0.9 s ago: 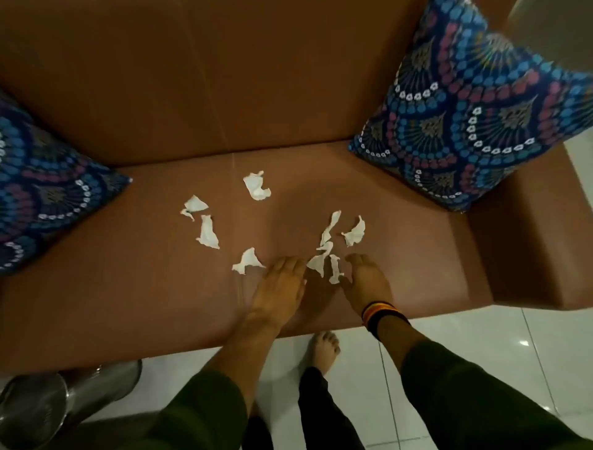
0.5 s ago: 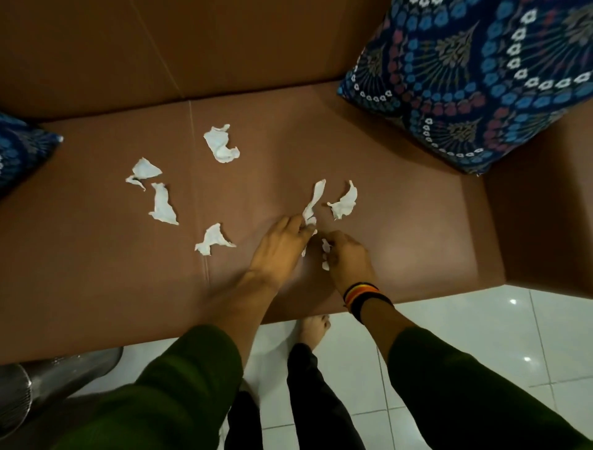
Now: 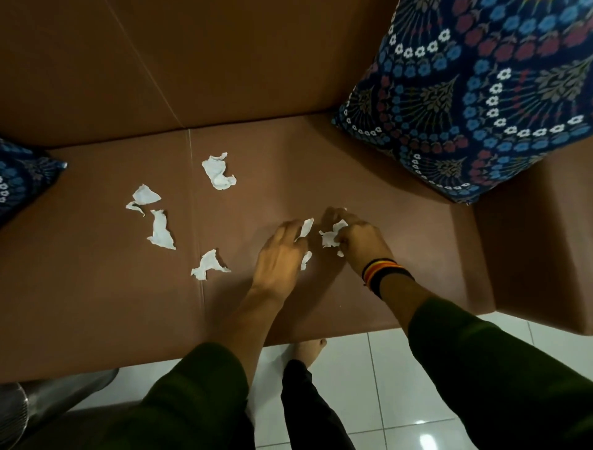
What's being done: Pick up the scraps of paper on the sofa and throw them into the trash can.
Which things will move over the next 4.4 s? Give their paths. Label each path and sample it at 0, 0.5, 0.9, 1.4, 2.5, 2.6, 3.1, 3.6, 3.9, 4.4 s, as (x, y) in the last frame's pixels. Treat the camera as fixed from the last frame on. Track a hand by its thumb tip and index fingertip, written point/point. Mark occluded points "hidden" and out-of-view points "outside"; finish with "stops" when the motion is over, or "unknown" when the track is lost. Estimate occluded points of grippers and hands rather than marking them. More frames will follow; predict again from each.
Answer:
long twisted white paper scrap: (306, 239) (305, 272) (317, 276) (114, 340) hidden hidden hidden hidden hidden hidden
small narrow white paper scrap: (340, 253) (337, 287) (343, 299) (172, 343) hidden hidden hidden hidden hidden hidden
crumpled white paper scrap: (332, 235) (331, 268) (339, 278) (158, 323) hidden hidden hidden hidden hidden hidden
arched white paper scrap: (209, 264) (209, 264) (209, 264) (209, 264) (209, 264) (209, 264) (209, 264) (213, 257) (225, 201) (195, 247)
oblong white paper scrap: (161, 231) (161, 231) (161, 231) (161, 231) (161, 231) (161, 231) (161, 231) (166, 226) (173, 232) (143, 221)
wide crumpled white paper scrap: (219, 173) (219, 173) (219, 173) (219, 173) (219, 173) (219, 173) (219, 173) (219, 173) (218, 172) (198, 232)
triangular white paper scrap: (145, 197) (145, 197) (145, 197) (145, 197) (145, 197) (145, 197) (145, 197) (145, 197) (145, 197) (145, 209)
left hand: (298, 262)/(301, 245) (308, 282)/(295, 249) (304, 288)/(306, 276) (107, 352)/(115, 345) outside outside (73, 335)/(63, 302) (159, 251)/(158, 211) (156, 239)/(164, 226) (127, 218)/(132, 214)
right hand: (343, 243)/(335, 235) (344, 276)/(335, 265) (356, 290)/(348, 285) (182, 333)/(175, 328) outside outside (147, 320)/(129, 283) (218, 255)/(208, 249) (220, 186)/(213, 147) (193, 236)/(189, 233)

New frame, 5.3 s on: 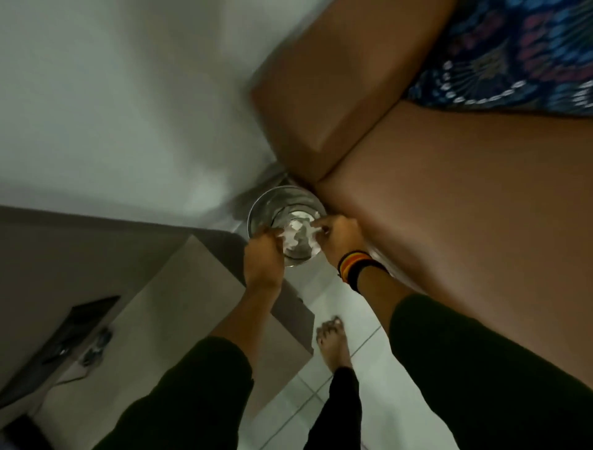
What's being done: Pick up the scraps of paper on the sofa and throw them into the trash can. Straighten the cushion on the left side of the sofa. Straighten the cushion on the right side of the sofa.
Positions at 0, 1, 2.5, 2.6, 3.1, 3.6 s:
left hand: (279, 237)/(278, 237) (553, 49)/(513, 7) outside outside unknown
right hand: (319, 232)/(314, 226) outside outside outside outside outside

